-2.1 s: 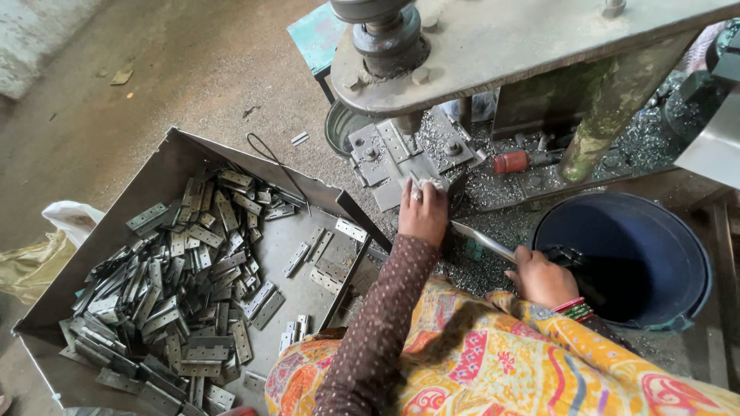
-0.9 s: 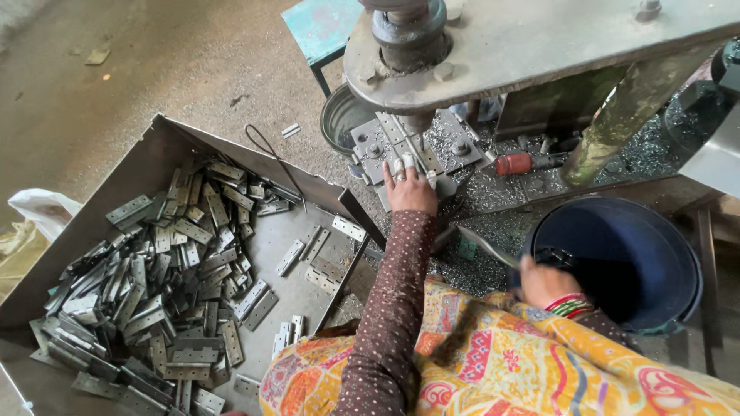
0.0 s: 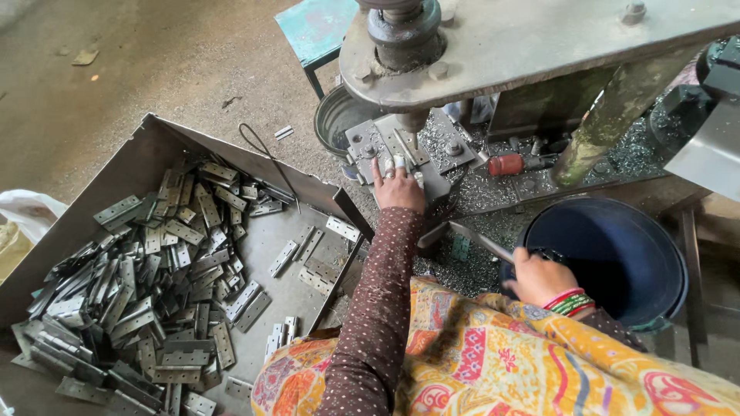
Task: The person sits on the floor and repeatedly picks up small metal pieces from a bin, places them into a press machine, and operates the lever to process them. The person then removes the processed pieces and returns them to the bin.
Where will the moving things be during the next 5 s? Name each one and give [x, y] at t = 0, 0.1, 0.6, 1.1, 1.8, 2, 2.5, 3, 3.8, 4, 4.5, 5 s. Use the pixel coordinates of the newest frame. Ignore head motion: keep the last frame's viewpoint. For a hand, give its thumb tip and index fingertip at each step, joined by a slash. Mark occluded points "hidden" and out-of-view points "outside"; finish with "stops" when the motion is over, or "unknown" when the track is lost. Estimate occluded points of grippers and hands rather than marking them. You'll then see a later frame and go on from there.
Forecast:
metal press lever handle: [490, 245] [486, 239] [490, 249] [487, 251] [488, 236] [489, 235] [487, 232] [490, 237] [488, 261] [487, 257] [487, 253] [489, 249]
steel hinge with holes: [406, 151] [405, 150] [404, 148] [395, 136] [396, 134] [422, 171] [429, 203] [403, 173] [418, 172] [418, 172] [411, 157] [400, 137]
left hand: [412, 180]/[408, 176] [411, 179]/[408, 174] [415, 184]/[413, 177] [405, 167]/[404, 167] [407, 163]/[405, 159] [428, 211]/[424, 204] [416, 206]/[412, 194] [412, 190]/[400, 167] [430, 193]/[419, 184] [425, 195]/[423, 190] [424, 187]/[418, 185] [421, 178]/[416, 175]
right hand: [507, 285]/[523, 262] [506, 278]/[524, 259] [510, 291]/[525, 271] [512, 280]/[523, 268] [500, 263]/[519, 252] [503, 263]/[521, 252] [503, 262]/[521, 251] [502, 261]/[521, 249] [513, 289]/[520, 272] [516, 289]/[525, 275] [515, 285]/[521, 274] [521, 283]/[525, 273]

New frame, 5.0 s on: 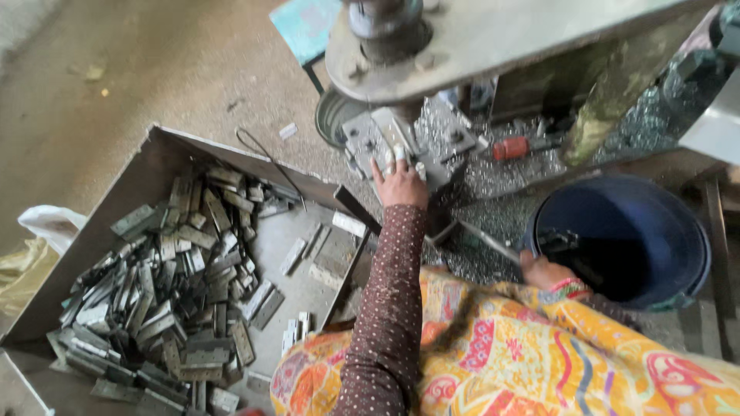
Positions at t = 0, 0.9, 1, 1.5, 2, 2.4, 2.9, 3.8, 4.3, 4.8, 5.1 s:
metal press lever handle: [494, 244] [499, 226] [497, 226] [511, 223] [498, 224] [495, 229] [494, 236] [496, 233] [493, 233] [496, 235] [495, 247]
steel hinge with holes: [397, 135] [396, 125] [396, 125] [396, 125] [396, 125] [396, 125] [396, 125] [388, 121] [381, 117] hidden hidden
steel hinge with holes: [293, 255] [293, 255] [284, 249] [289, 244] [290, 244] [342, 191] [426, 172] [410, 152] [401, 143] [401, 136] [392, 128]
left hand: [419, 175]/[414, 172] [329, 228]/[318, 215] [299, 250]/[292, 235] [295, 261]/[278, 241] [292, 256]/[282, 253] [342, 213]/[334, 207] [431, 201]/[423, 187] [422, 180]/[418, 180] [413, 177]/[409, 175] [412, 177]/[412, 177] [404, 162]/[406, 164]
right hand: [527, 277]/[531, 267] [516, 263]/[545, 252] [514, 264]/[540, 247] [526, 264]/[554, 243] [515, 265]/[537, 242] [512, 269]/[529, 247] [507, 272]/[527, 251] [523, 264]/[541, 260] [516, 274]/[535, 256] [532, 267]/[537, 257] [528, 275]/[531, 259]

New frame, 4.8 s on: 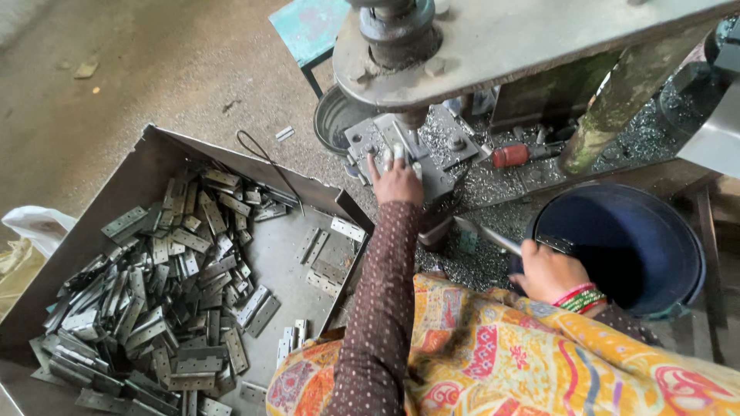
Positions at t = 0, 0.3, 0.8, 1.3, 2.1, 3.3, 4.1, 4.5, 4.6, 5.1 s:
metal press lever handle: [495, 237] [494, 249] [491, 236] [492, 232] [491, 243] [493, 253] [497, 243] [493, 247] [490, 239] [496, 224]
steel hinge with holes: [401, 140] [393, 132] [431, 188] [417, 170] [420, 166] [396, 141] [401, 137] [389, 133] [395, 125] [399, 116]
left hand: [413, 180]/[412, 180] [405, 165]/[406, 167] [426, 216]/[426, 198] [422, 189]/[417, 163] [429, 188]/[421, 183] [418, 177]/[410, 171] [416, 178]/[416, 180] [413, 171]/[412, 168] [409, 181]/[409, 178] [313, 258]/[302, 247]
right hand: [530, 269]/[535, 259] [526, 277]/[529, 261] [504, 263]/[524, 250] [506, 261]/[526, 249] [526, 268]/[532, 262] [523, 283]/[526, 268] [516, 285]/[535, 258] [522, 289]/[538, 270] [521, 288]/[537, 270] [510, 260]/[537, 245]

